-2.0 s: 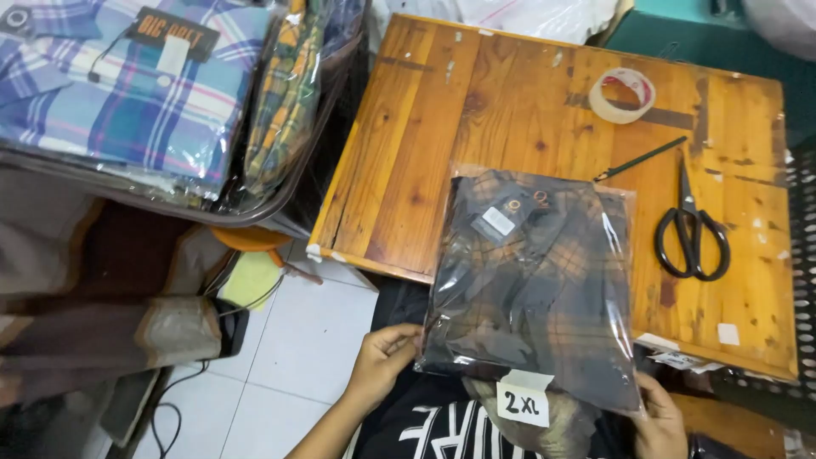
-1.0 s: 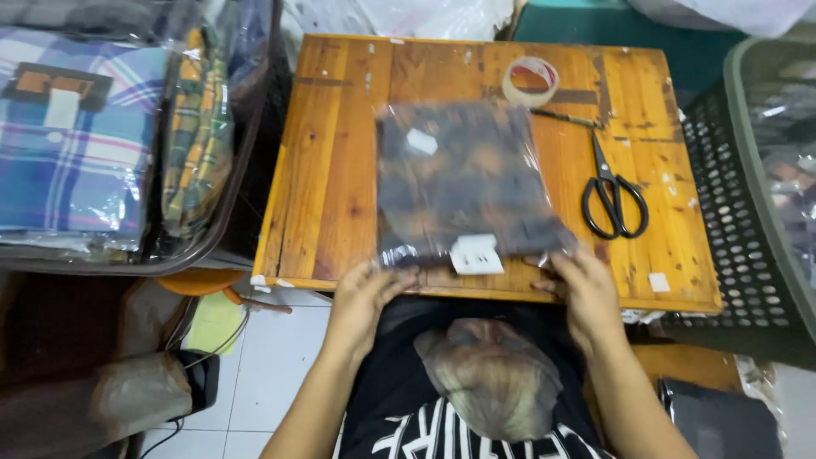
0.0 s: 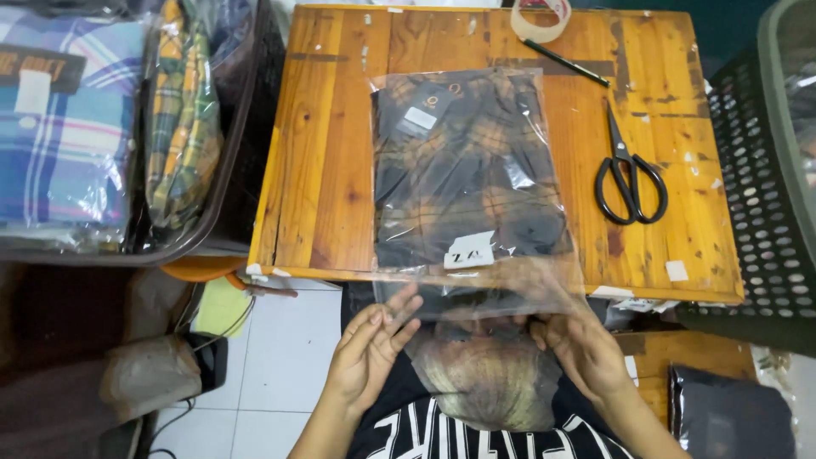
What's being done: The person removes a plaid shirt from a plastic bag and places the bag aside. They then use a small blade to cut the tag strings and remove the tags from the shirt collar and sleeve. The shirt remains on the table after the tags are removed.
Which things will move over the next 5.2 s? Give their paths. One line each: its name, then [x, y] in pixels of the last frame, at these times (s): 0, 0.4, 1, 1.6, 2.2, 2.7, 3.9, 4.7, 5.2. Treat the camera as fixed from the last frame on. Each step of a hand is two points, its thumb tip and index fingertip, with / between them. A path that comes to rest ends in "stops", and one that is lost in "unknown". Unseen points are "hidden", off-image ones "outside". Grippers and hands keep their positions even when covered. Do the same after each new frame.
dark orange plaid shirt: [467, 176] [464, 173] [479, 184] [475, 190] [471, 194] [476, 216] [507, 256] [503, 258] [509, 252]
clear plastic bag with 2XL sticker: [469, 194] [470, 199] [488, 207] [476, 206] [479, 201] [465, 189] outside [113, 34] outside
left hand: [382, 314]/[390, 324] [387, 315]/[386, 332] [433, 400]/[445, 396] [383, 113]/[373, 124] [382, 103]/[357, 123] [342, 99]/[350, 104] outside [170, 68]/outside outside
right hand: [563, 319]/[536, 281] [500, 340]/[471, 311] [493, 272]/[496, 256] [475, 277]/[466, 248] [495, 296]/[466, 247] [533, 295]/[510, 271] [541, 345]/[523, 292] [533, 355]/[525, 295] [531, 345]/[521, 293]

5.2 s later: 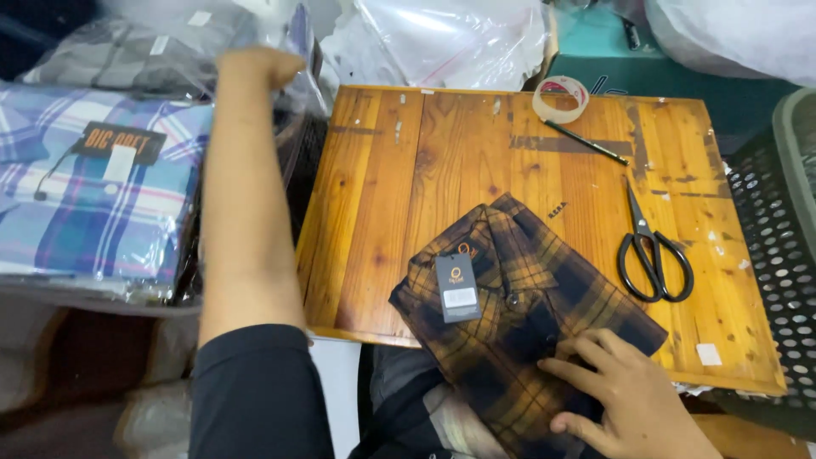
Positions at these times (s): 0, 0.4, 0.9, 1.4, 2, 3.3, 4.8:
dark orange plaid shirt: [525, 319] [525, 313] [523, 317] [519, 316] [513, 315] [514, 312] [520, 295]
clear plastic bag with 2XL sticker: [236, 38] [233, 47] [246, 30] [253, 54] [253, 54] hidden hidden
left hand: [294, 62]/[275, 66] [322, 53]/[281, 72] [349, 47]/[291, 4] unknown
right hand: [547, 419]/[537, 362] [578, 420]/[560, 357] [644, 393]/[629, 350] [632, 367]/[628, 330] [601, 329]/[610, 290] [535, 231]/[524, 221] [530, 380]/[569, 361]

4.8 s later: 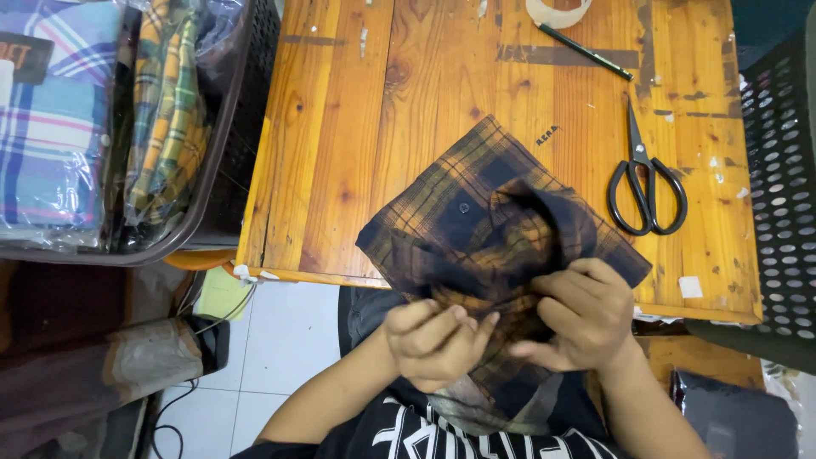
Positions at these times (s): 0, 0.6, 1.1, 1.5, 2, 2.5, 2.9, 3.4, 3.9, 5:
dark orange plaid shirt: [500, 249] [496, 254] [493, 249] [498, 246] [496, 248] [496, 249] [496, 245] [495, 238] [503, 244] [503, 190]
dark green pencil: [584, 51] [584, 51] [584, 51] [584, 51] [584, 51] [584, 51] [584, 46] [560, 82] [561, 90] [561, 90]
left hand: [485, 312]/[488, 322] [497, 335]/[494, 343] [510, 360]/[518, 350] [526, 363]/[498, 275] [534, 345]/[511, 285] [521, 328]/[539, 278] [532, 331]/[544, 273] [523, 316]/[528, 275] [524, 315]/[533, 275] [522, 246]/[530, 213]
right hand: [508, 341]/[552, 317] [528, 307]/[514, 310] [524, 294]/[519, 303] [541, 300]/[537, 307] [571, 284]/[563, 289] [555, 254]/[544, 253] [609, 53]/[612, 37] [575, 82]/[579, 78] [608, 66]/[603, 68] outside

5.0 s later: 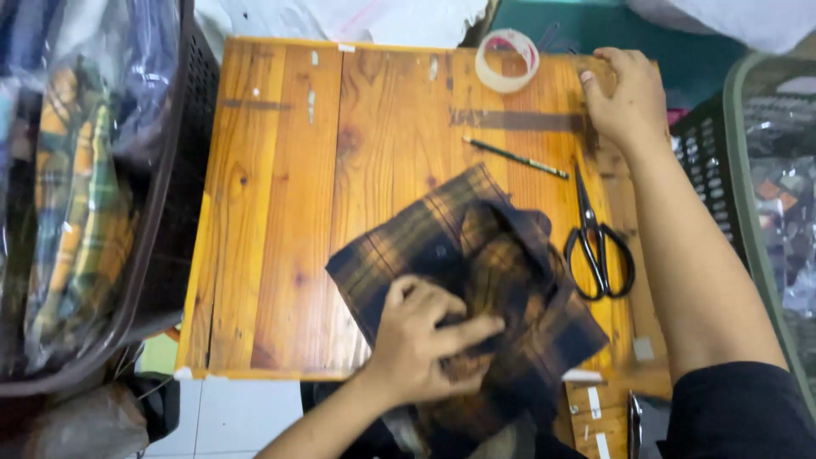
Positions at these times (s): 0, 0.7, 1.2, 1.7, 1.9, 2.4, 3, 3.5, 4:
dark orange plaid shirt: [469, 296] [451, 239] [455, 244] [469, 284] [482, 313] [484, 326] [474, 315] [478, 309] [480, 306]
small black and white thread snips: hidden outside [607, 28] [577, 211] [613, 240] [533, 325] [504, 330] [498, 324] [493, 322]
left hand: [492, 357]/[498, 325] [440, 271]/[451, 291] [470, 293]/[487, 280] [472, 331]/[465, 300] [475, 353]/[463, 311] [491, 341]/[493, 309] [483, 331]/[485, 308] stops
right hand: [589, 74]/[596, 55] [592, 11]/[579, 1] [630, 27]/[624, 14] [578, 219]/[598, 214] [614, 250]/[613, 223] [546, 335]/[515, 302] [513, 316]/[519, 312] [510, 306]/[521, 311] [506, 308]/[519, 313]

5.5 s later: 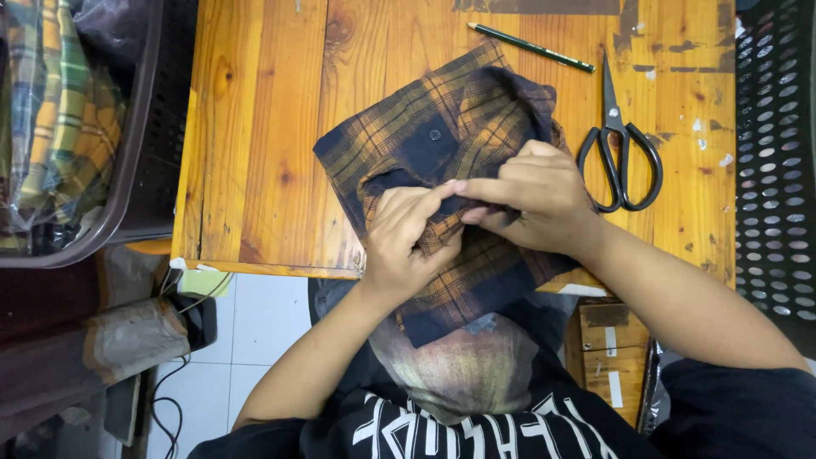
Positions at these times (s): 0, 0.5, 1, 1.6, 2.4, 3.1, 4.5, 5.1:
dark orange plaid shirt: [453, 189] [455, 186] [454, 185] [453, 185] [449, 187] [463, 194] [469, 188] [474, 202]
small black and white thread snips: [507, 217] [527, 212] [493, 245] [499, 232] [551, 185] [638, 119] [585, 125] [627, 116]
left hand: [458, 220]/[450, 183] [461, 224]/[455, 192] [469, 231]/[464, 198] [475, 233]/[462, 193] [470, 230]/[459, 206] [442, 235]/[426, 212] [480, 302]/[483, 263] [487, 186]/[465, 182]
right hand: [460, 222]/[462, 189] [481, 193]/[479, 197] [460, 218]/[444, 205] [464, 216]/[456, 208] [517, 176]/[505, 193] [584, 115]/[571, 114] [534, 175]/[594, 163] [552, 166]/[603, 141]

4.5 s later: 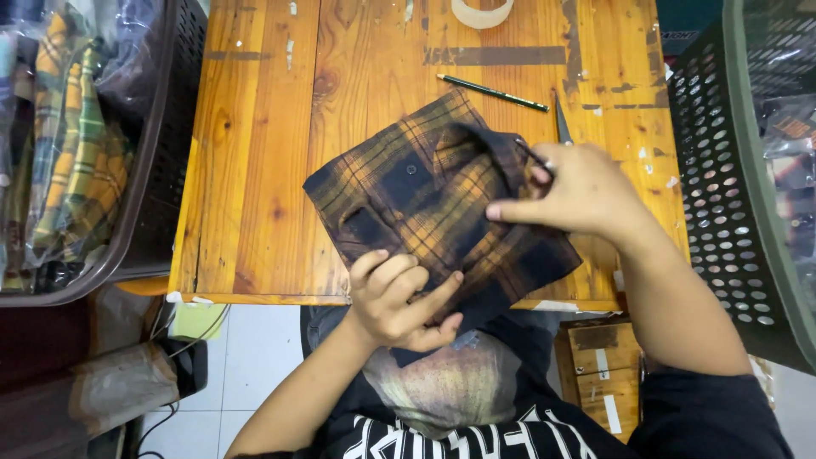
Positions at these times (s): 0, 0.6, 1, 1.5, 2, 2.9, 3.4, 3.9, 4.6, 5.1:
small black and white thread snips: [538, 159] [567, 150] [562, 145] [563, 155] [580, 260] [562, 195] [575, 185] [520, 194] [499, 191] [496, 187]
left hand: [456, 318]/[456, 282] [454, 213]/[435, 211] [414, 200]/[418, 222] [458, 177]/[461, 182] [483, 175]/[467, 200] [489, 175]/[472, 200] [525, 225]/[507, 188] [492, 206]/[477, 185] [484, 202]/[465, 183] [466, 194]/[461, 177]
right hand: [499, 203]/[550, 191] [510, 194]/[551, 171] [514, 199]/[546, 169] [512, 206]/[545, 184] [504, 212]/[559, 243] [507, 183]/[553, 212] [515, 169]/[560, 201] [536, 161]/[558, 201] [520, 160]/[543, 200] [518, 160]/[537, 200]

